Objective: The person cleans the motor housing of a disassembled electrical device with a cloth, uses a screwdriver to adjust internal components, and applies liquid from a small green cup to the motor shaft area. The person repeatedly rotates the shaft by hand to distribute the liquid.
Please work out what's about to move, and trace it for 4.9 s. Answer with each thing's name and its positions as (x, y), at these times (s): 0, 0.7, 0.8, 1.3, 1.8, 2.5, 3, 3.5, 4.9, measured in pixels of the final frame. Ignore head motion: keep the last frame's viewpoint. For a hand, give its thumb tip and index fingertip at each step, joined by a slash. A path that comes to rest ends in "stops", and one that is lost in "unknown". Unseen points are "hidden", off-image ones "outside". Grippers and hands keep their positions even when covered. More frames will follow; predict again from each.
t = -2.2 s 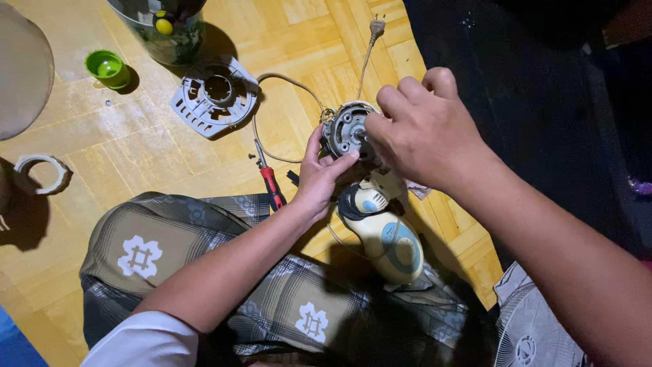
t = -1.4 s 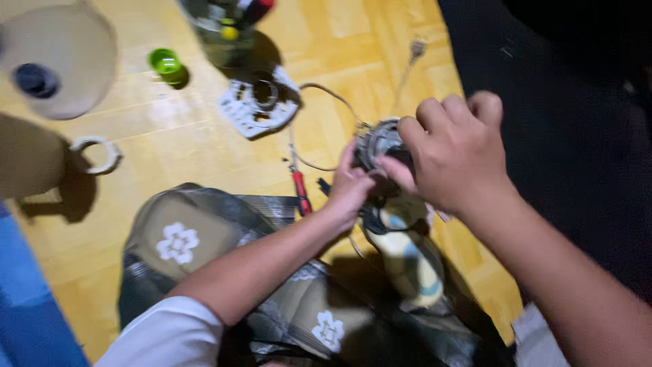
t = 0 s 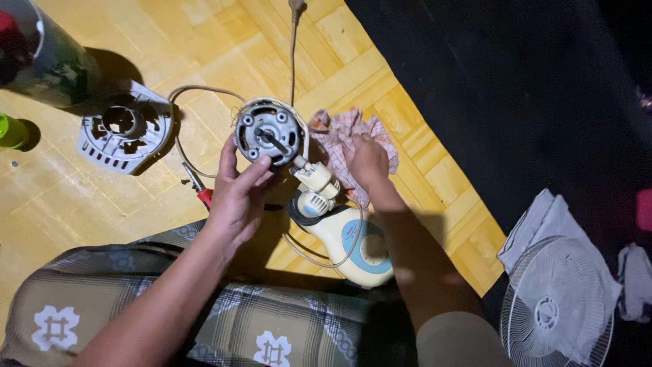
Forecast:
exposed fan motor on cream stand: (269, 135) (275, 128) (276, 127) (259, 126) (257, 112) (269, 107) (252, 116) (264, 123) (255, 121)
small green cup: (9, 131) (9, 131) (9, 131) (9, 131) (9, 131) (2, 129) (13, 123) (295, 84) (259, 109)
pink checked cloth: (351, 148) (344, 138) (348, 140) (261, 190) stops
left hand: (268, 159)/(243, 127) (271, 155)/(244, 127) (272, 155)/(244, 127) (258, 154)/(235, 129) (251, 136)/(239, 116) (266, 129)/(253, 114) (230, 138)/(247, 120) (258, 148)/(238, 122) (246, 146)/(236, 124)
right hand: (345, 150)/(352, 141) (343, 138)/(350, 134) (345, 138)/(350, 132) (315, 135)/(317, 119) (33, 175)/(33, 146) outside/(8, 117) (9, 160)/(25, 103) (273, 108)/(296, 63) (266, 129)/(248, 87)

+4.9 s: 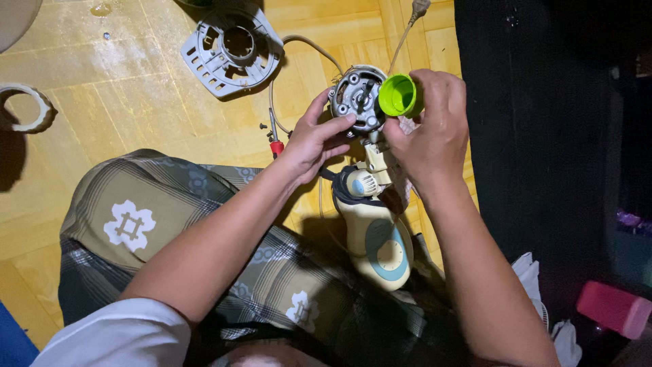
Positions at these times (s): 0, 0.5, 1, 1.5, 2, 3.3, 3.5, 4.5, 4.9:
small green cup: (400, 96) (392, 92) (388, 91) (384, 91) (384, 90) (384, 93) (385, 93) (444, 75) (426, 73)
right hand: (393, 116)/(414, 74) (389, 114)/(405, 70) (387, 114)/(401, 68) (387, 115)/(397, 70) (386, 114)/(396, 69) (385, 118)/(397, 72) (386, 117)/(397, 71) (428, 85)/(453, 68) (412, 81)/(435, 71)

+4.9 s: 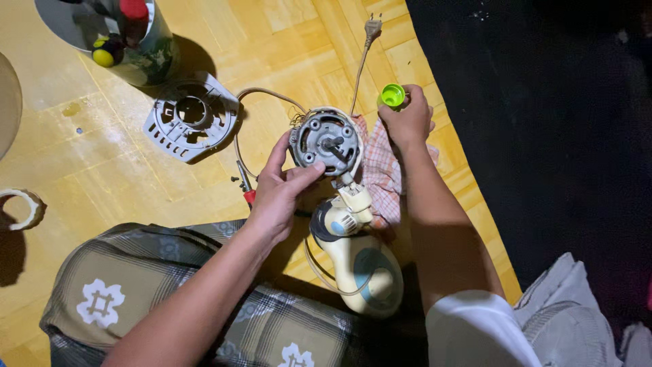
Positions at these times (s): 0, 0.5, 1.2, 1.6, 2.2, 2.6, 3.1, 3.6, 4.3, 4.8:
left hand: (318, 167)/(290, 134) (324, 164)/(292, 132) (320, 165)/(291, 134) (318, 166)/(296, 133) (317, 165)/(294, 133) (318, 165)/(293, 133) (317, 164)/(293, 134) (318, 164)/(294, 133) (317, 162)/(297, 132) (310, 157)/(292, 132)
right hand: (381, 108)/(401, 92) (385, 101)/(413, 77) (330, 146)/(335, 131) (324, 147)/(333, 137) (326, 145)/(335, 138) (324, 146)/(340, 137) (323, 144)/(337, 136) (325, 144)/(338, 135) (322, 141)/(339, 133) (316, 130)/(327, 123)

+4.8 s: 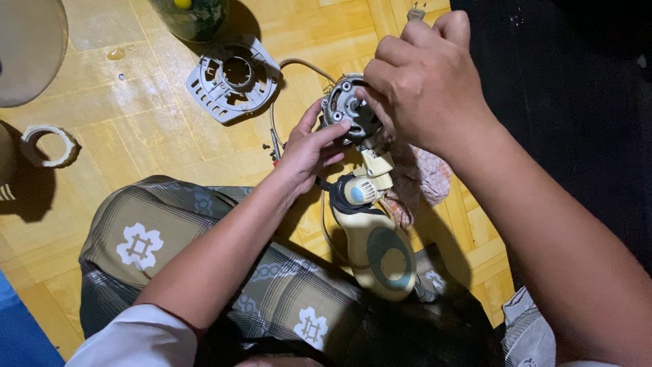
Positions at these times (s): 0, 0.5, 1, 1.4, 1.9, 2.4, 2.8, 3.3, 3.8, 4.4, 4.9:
right hand: (367, 93)/(381, 86) (374, 90)/(383, 86) (379, 89)/(383, 87) (372, 90)/(385, 85) (360, 97)/(391, 85) (362, 92)/(392, 90) (369, 108)/(390, 82) (366, 99)/(389, 85) (376, 97)/(390, 91) (371, 94)/(392, 86) (369, 109)/(395, 90)

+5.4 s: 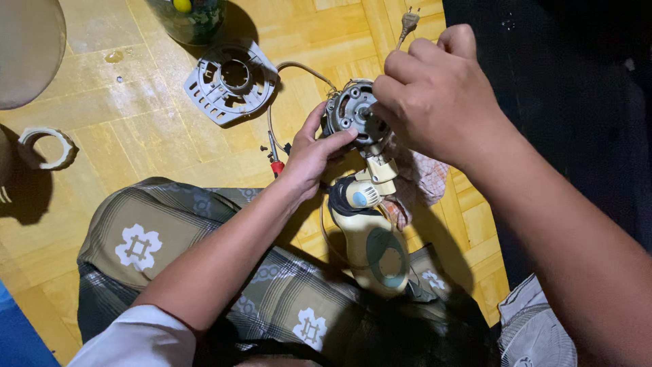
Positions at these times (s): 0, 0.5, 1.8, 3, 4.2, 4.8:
right hand: (380, 107)/(395, 98) (386, 102)/(397, 101) (376, 103)/(397, 97) (357, 101)/(377, 92) (367, 106)/(382, 102) (372, 115)/(375, 86)

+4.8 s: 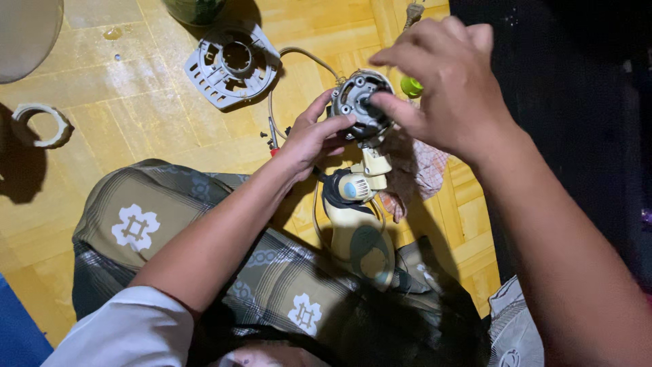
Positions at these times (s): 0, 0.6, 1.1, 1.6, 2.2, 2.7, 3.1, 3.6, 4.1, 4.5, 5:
right hand: (379, 104)/(384, 73) (375, 101)/(387, 83) (380, 93)/(393, 85) (375, 96)/(394, 85) (378, 101)/(395, 87) (381, 96)/(400, 90) (379, 96)/(400, 90) (384, 98)/(403, 91) (379, 98)/(402, 90) (387, 94)/(400, 94) (375, 95)/(403, 82)

